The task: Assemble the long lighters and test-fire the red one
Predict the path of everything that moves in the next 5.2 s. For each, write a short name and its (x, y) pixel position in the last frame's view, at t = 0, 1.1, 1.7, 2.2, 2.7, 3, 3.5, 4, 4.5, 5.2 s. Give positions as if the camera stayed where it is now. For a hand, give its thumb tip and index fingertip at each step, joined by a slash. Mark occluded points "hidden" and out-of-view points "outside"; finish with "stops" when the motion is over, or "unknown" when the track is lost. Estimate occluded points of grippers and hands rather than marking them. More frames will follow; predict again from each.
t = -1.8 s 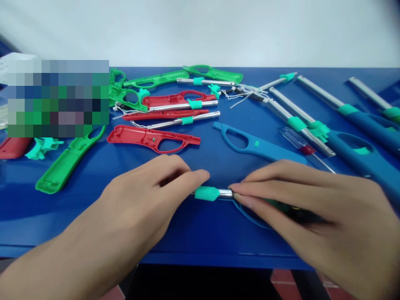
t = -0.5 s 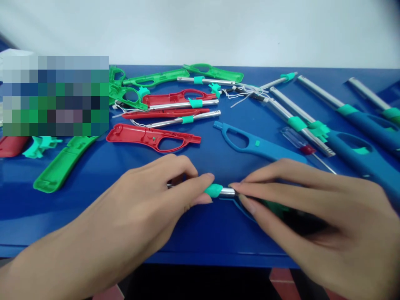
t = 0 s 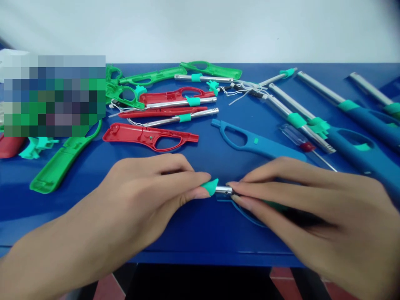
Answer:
silver lighter tube with mint-green collar: (208, 187) (209, 192) (209, 189) (209, 188) (204, 190) (202, 191) (202, 191) (203, 192) (205, 194) (206, 196)
left hand: (202, 188)/(210, 193) (184, 189)/(205, 189) (198, 189)/(209, 188) (188, 182)/(208, 196) (194, 181)/(207, 196) (194, 179)/(201, 195) (195, 181)/(202, 195) (190, 194)/(209, 182) (188, 196)/(208, 186) (192, 200)/(202, 196)
right hand: (243, 189)/(228, 196) (240, 191)/(228, 202) (237, 182)/(227, 200) (232, 185)/(224, 203) (232, 189)/(225, 207) (245, 197)/(230, 205) (240, 205)/(225, 196) (234, 190)/(228, 203) (241, 189)/(233, 201) (238, 190)/(234, 197)

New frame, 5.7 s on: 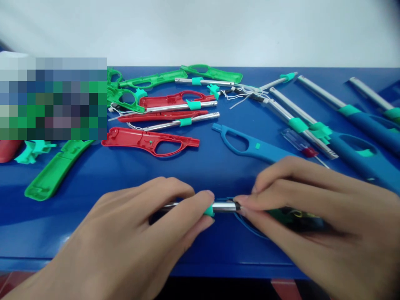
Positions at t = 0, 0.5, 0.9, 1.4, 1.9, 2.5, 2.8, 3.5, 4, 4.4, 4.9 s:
silver lighter tube with mint-green collar: (211, 208) (216, 208) (212, 209) (211, 208) (213, 203) (179, 202) (173, 207) (177, 210) (179, 208) (180, 212) (182, 212)
blue lighter body half with trigger and mechanism: (290, 218) (290, 218) (290, 218) (290, 218) (290, 218) (290, 218) (290, 218) (289, 228) (288, 226) (288, 226) (285, 218)
left hand: (200, 216)/(214, 205) (192, 221)/(207, 209) (197, 221)/(209, 208) (200, 209)/(210, 212) (199, 211)/(210, 196) (189, 206)/(208, 197) (195, 208)/(210, 201) (192, 206)/(211, 205) (196, 213)/(213, 205) (177, 219)/(219, 201) (186, 216)/(213, 201)
right hand: (247, 194)/(248, 216) (244, 194)/(257, 224) (250, 192)/(255, 221) (251, 191)/(258, 221) (250, 195)/(243, 212) (272, 206)/(243, 184) (253, 213)/(232, 199) (226, 216)/(223, 208) (238, 209)/(232, 218) (245, 209)/(229, 196) (275, 233)/(236, 224)

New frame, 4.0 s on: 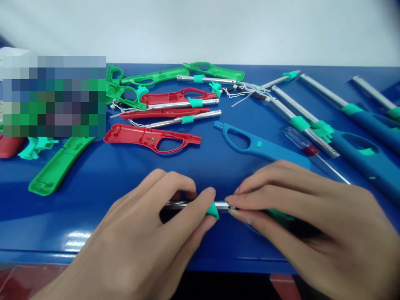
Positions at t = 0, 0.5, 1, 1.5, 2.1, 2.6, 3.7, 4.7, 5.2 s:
silver lighter tube with mint-green collar: (181, 204) (182, 208) (184, 208) (180, 207) (173, 204) (187, 203) (163, 194) (165, 192) (163, 195)
blue lighter body half with trigger and mechanism: (289, 222) (289, 222) (286, 215) (287, 218) (288, 223) (289, 224) (296, 213) (296, 212) (295, 216)
left hand: (198, 209)/(214, 201) (178, 215)/(220, 197) (188, 212)/(214, 198) (185, 215)/(210, 204) (214, 194)/(223, 209) (207, 192)/(215, 207) (238, 219)/(262, 214) (229, 222)/(261, 209) (220, 217)/(261, 217)
right hand: (239, 206)/(233, 214) (246, 206)/(230, 193) (275, 229)/(237, 220) unknown

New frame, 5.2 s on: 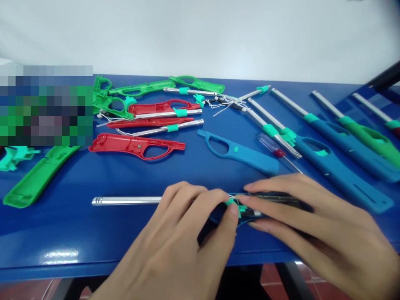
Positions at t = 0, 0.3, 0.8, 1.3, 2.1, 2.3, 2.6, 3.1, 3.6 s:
silver lighter tube with mint-green collar: (148, 200) (147, 201) (145, 204) (147, 201) (147, 202) (146, 201) (146, 201) (158, 201) (145, 204)
blue lighter body half with trigger and mechanism: (262, 211) (263, 212) (262, 211) (263, 212) (256, 215) (255, 216) (254, 216) (249, 213) (248, 215)
left hand: (200, 217)/(238, 214) (213, 226)/(234, 214) (222, 230)/(237, 215) (213, 222)/(236, 213) (205, 223)/(236, 192) (204, 221)/(236, 195) (208, 220)/(234, 197) (164, 202)/(177, 181) (174, 203)/(192, 203)
right hand: (262, 219)/(236, 200) (259, 221)/(237, 199) (260, 220)/(238, 198) (264, 219)/(239, 201) (269, 229)/(240, 214) (261, 230)/(241, 210) (258, 233)/(242, 208) (263, 226)/(242, 210) (268, 229)/(235, 215)

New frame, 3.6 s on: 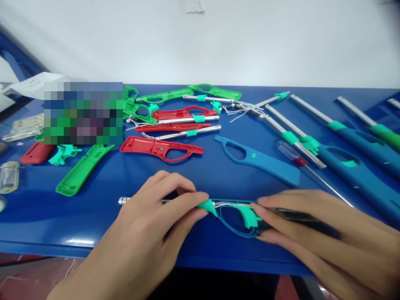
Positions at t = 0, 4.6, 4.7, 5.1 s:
silver lighter tube with mint-green collar: (168, 202) (168, 193) stops
blue lighter body half with trigger and mechanism: (265, 222) (274, 228) (274, 228) (271, 230)
blue lighter cover half: (257, 158) (274, 217) (274, 217) (270, 217)
left hand: (192, 203)/(210, 204) (243, 212)/(238, 224) (241, 213)/(239, 222) (240, 224)/(244, 204)

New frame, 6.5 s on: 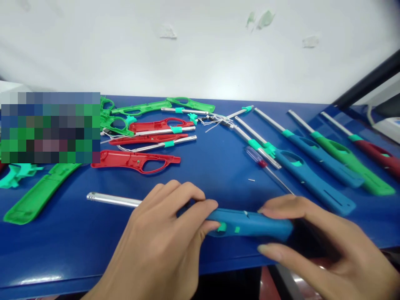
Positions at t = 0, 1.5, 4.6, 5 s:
silver lighter tube with mint-green collar: (134, 203) (168, 209) (104, 199) (89, 196)
blue lighter body half with trigger and mechanism: (245, 214) (239, 214) (247, 245) (226, 217)
blue lighter cover half: (245, 226) (238, 222) (246, 232) (226, 227)
left hand: (201, 207)/(218, 212) (173, 205)/(183, 200) (156, 220)/(195, 210) (180, 206)/(199, 190)
right hand: (262, 239)/(265, 216) (239, 226)/(234, 218) unknown

